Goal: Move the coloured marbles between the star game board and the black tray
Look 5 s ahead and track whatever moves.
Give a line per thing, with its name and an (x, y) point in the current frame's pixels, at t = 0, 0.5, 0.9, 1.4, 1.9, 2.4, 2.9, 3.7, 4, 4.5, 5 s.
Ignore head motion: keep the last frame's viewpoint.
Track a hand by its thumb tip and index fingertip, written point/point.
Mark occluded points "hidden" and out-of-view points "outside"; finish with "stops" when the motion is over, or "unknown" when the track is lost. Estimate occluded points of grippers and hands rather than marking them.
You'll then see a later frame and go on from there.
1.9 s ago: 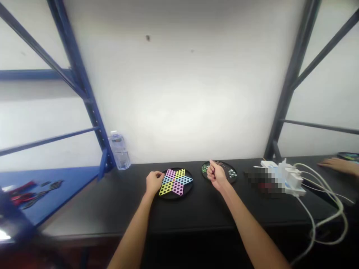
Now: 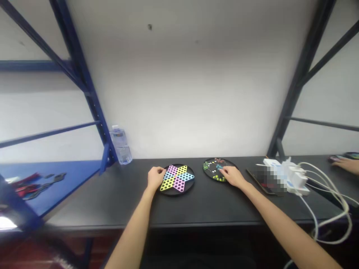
right hand: (221, 169)/(225, 176) (224, 169)/(227, 176) (225, 173)/(226, 176) (227, 174)/(226, 176) (228, 175)/(226, 177) (228, 176)/(226, 177) (229, 177)/(226, 177) (228, 176)/(226, 177) (231, 174)/(226, 176) (232, 174)/(226, 175) (237, 171)/(231, 171)

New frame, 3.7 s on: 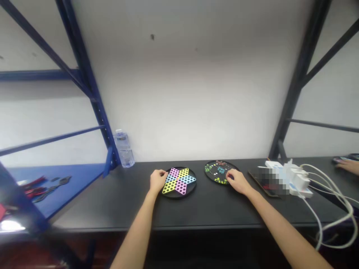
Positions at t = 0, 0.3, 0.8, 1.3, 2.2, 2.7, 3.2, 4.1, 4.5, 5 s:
round star game board: (178, 182) (178, 182) (178, 182) (178, 182) (178, 182) (181, 182) (182, 183) (181, 173) stops
right hand: (230, 178)/(228, 179) (232, 177)/(228, 178) (233, 176)/(228, 177) (239, 173)/(232, 173) (242, 172)/(237, 174) (242, 172)/(236, 174) (242, 172)/(236, 174) (242, 169)/(239, 165) stops

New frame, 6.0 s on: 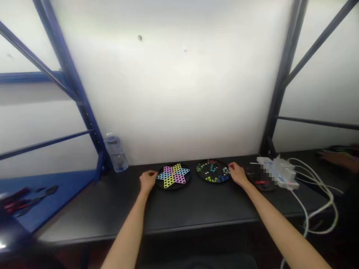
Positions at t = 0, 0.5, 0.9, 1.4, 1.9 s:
right hand: (231, 168)/(229, 167) (229, 167)/(226, 166) (208, 160)/(206, 161) (204, 162)/(203, 162) (210, 165)/(208, 164)

